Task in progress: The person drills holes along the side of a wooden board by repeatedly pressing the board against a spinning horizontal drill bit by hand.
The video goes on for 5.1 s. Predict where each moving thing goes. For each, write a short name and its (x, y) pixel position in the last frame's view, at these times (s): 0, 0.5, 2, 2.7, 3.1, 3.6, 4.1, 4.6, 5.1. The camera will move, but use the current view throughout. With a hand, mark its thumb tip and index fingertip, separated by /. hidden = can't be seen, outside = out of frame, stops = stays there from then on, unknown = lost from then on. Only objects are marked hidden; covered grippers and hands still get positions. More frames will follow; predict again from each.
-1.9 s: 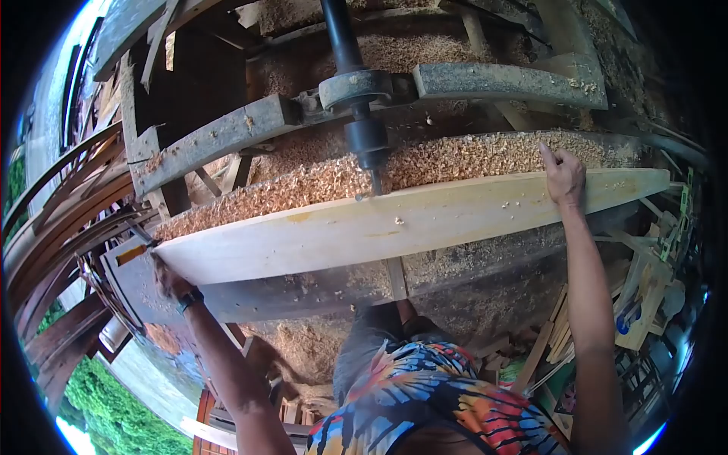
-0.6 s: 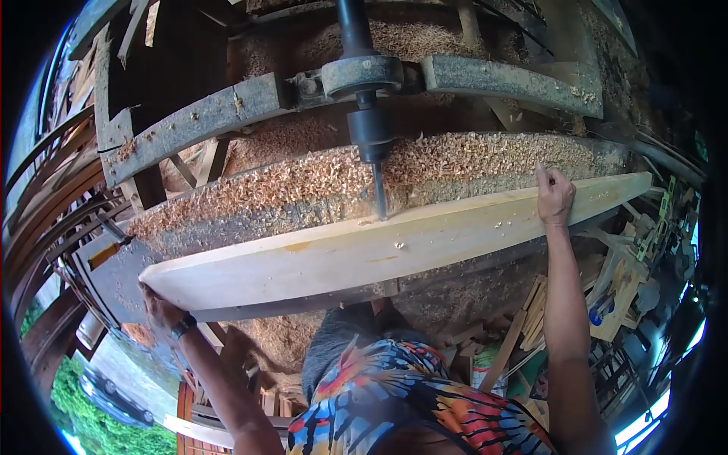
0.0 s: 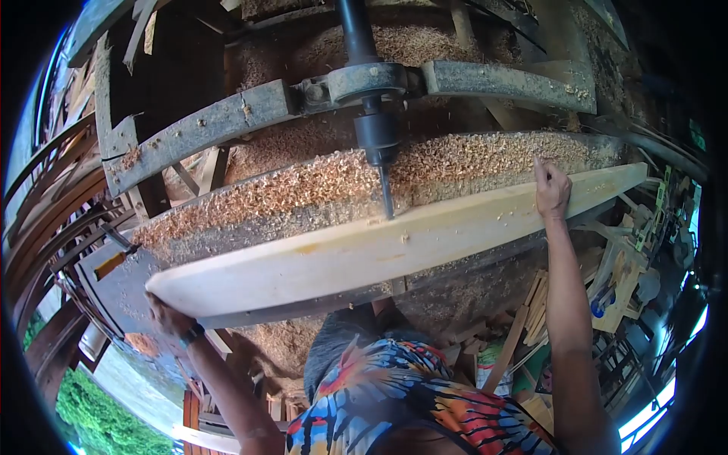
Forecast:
long pale wooden board: (398, 245) (393, 223) (401, 221) (406, 253) (404, 219) (418, 249) (406, 219) (410, 256) (405, 234)
left hand: (159, 293)/(144, 288) (142, 267)/(138, 260) (153, 269)/(140, 264) (169, 309)/(161, 301) (140, 268)/(138, 264) (174, 307)/(166, 303) (157, 272)/(139, 269) (175, 316)/(173, 308) (160, 288)/(151, 285)
right hand: (536, 160)/(543, 175) (536, 146)/(543, 166) (537, 144)/(544, 161) (539, 163)/(544, 180) (540, 142)/(547, 160) (542, 160)/(548, 178) (542, 142)/(549, 159) (540, 166)/(547, 181) (542, 152)/(548, 168)

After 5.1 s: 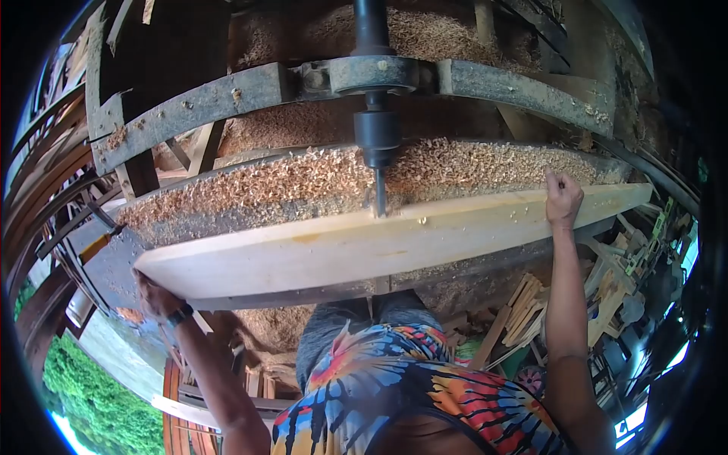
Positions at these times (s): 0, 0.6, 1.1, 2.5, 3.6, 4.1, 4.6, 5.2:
long pale wooden board: (396, 239) (406, 259) (386, 225) (378, 227) (390, 225) (384, 226) (384, 225) (396, 224)
left hand: (144, 267)/(136, 262) (161, 291)/(162, 280) (141, 252)/(128, 247) (128, 261)/(128, 250) (146, 254)/(132, 250) (133, 254)/(126, 246) (145, 251)/(135, 247) (144, 258)/(129, 252)
right hand: (550, 169)/(553, 186) (547, 182)/(551, 197) (554, 157)/(558, 176) (558, 148)/(558, 173) (561, 146)/(559, 170) (552, 145)/(551, 170) (559, 144)/(560, 168) (557, 140)/(558, 167)

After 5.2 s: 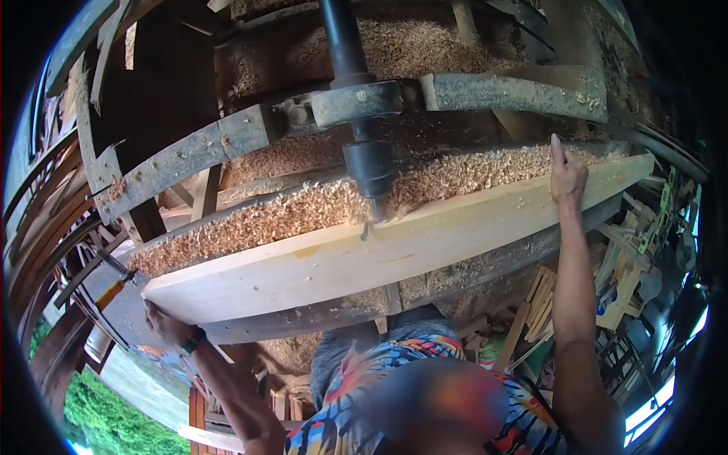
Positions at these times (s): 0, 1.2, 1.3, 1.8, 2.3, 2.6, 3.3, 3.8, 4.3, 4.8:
long pale wooden board: (398, 249) (430, 254) (439, 273) (455, 287) (489, 257) (491, 252) (489, 252) (485, 252) (483, 240) (487, 250)
left hand: (159, 299)/(143, 295) (153, 312)/(154, 301) (175, 326)/(170, 317) (249, 336)/(240, 325) (324, 312)/(308, 293) (328, 306)/(314, 285) (328, 299)/(314, 281) (329, 296)/(312, 279) unknown
right hand: (552, 137)/(556, 163) (545, 170)/(545, 185) (545, 190)/(545, 206) (590, 187)/(593, 190) (590, 188)/(605, 200) stops

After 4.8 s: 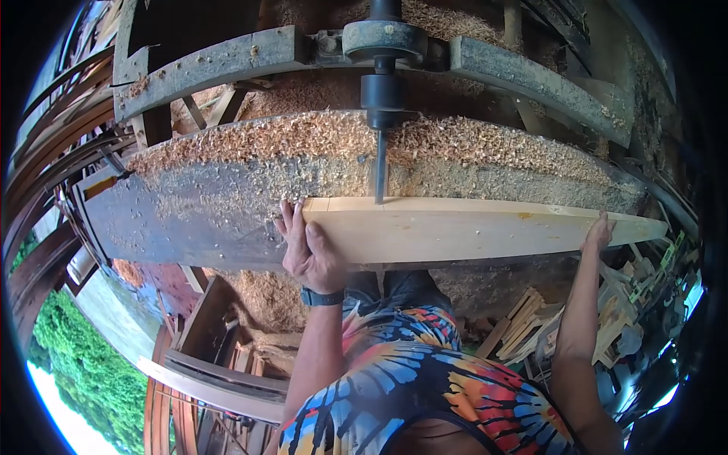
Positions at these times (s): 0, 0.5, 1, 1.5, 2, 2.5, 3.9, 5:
long pale wooden board: (485, 229) (485, 227) (491, 224) (507, 235) (517, 233) (522, 225) (488, 239) (490, 227)
left hand: (311, 223)/(301, 202) (308, 221)/(298, 199) (301, 210)/(296, 188) (303, 204)/(292, 183) (300, 191)/(295, 174) (298, 177)/(295, 158) (313, 231)/(313, 208) (312, 221)/(310, 198)
right hand: (604, 209)/(613, 220) (604, 210)/(611, 220) (611, 214)/(606, 223) (564, 216)/(581, 202) (563, 211)/(581, 201) (564, 206)/(582, 196) (566, 228)/(578, 211) (568, 222)/(577, 206)

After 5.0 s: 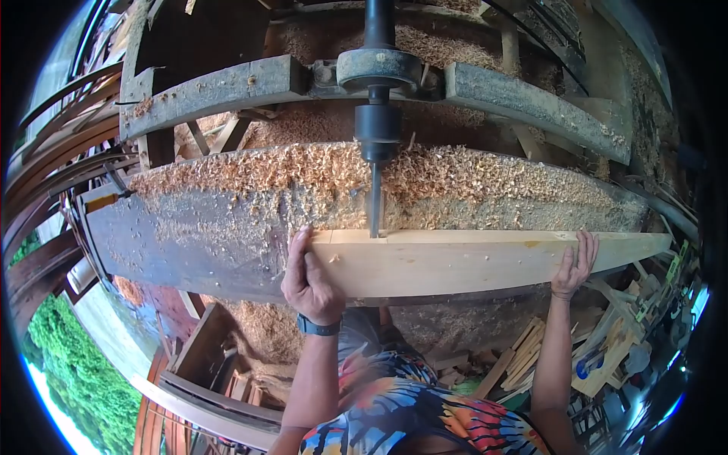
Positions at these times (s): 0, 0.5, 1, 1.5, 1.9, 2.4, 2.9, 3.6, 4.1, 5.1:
long pale wooden board: (489, 259) (490, 252) (497, 239) (500, 230) (503, 252) (491, 268) (493, 263) (495, 255) (507, 236) (493, 274)
left hand: (306, 255)/(304, 231) (303, 245)/(300, 219) (301, 233)/(293, 207) (302, 213)/(294, 188) (304, 238)/(301, 215) (317, 266)/(310, 244) (316, 258)/(308, 235) (312, 247)/(307, 222) (310, 217)/(303, 194) (321, 279)/(310, 254)
right hand: (571, 249)/(579, 231) (575, 239)/(584, 224) (578, 226)/(586, 212) (580, 219)/(587, 207) (577, 230)/(587, 219) (573, 245)/(582, 234) (576, 243)/(583, 230) (579, 238)/(586, 226) (582, 228)/(590, 216) (575, 250)/(583, 237)

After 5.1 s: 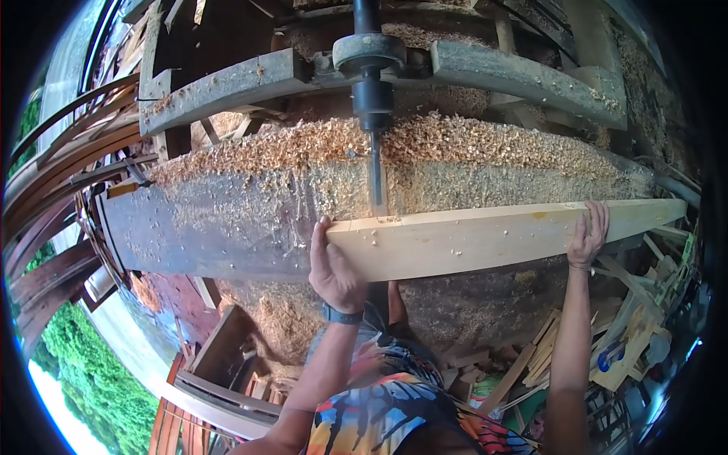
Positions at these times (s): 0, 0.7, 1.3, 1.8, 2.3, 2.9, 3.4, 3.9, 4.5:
long pale wooden board: (498, 237) (495, 222) (497, 217) (493, 210) (499, 190) (500, 206) (499, 227) (498, 223) (499, 220)
left hand: (329, 246)/(318, 224) (329, 226)/(321, 203) (330, 221)/(318, 198) (315, 217)/(278, 200) (312, 188)/(287, 168) (322, 198)/(320, 176) (331, 234)/(326, 214) (333, 229)/(328, 209) (333, 225)/(329, 204)
right hand: (582, 216)/(589, 202) (584, 209)/(590, 195) (586, 206)/(591, 193) (588, 199)/(592, 188) (589, 190)/(594, 178) (587, 195)/(593, 184) (584, 211)/(590, 198) stops

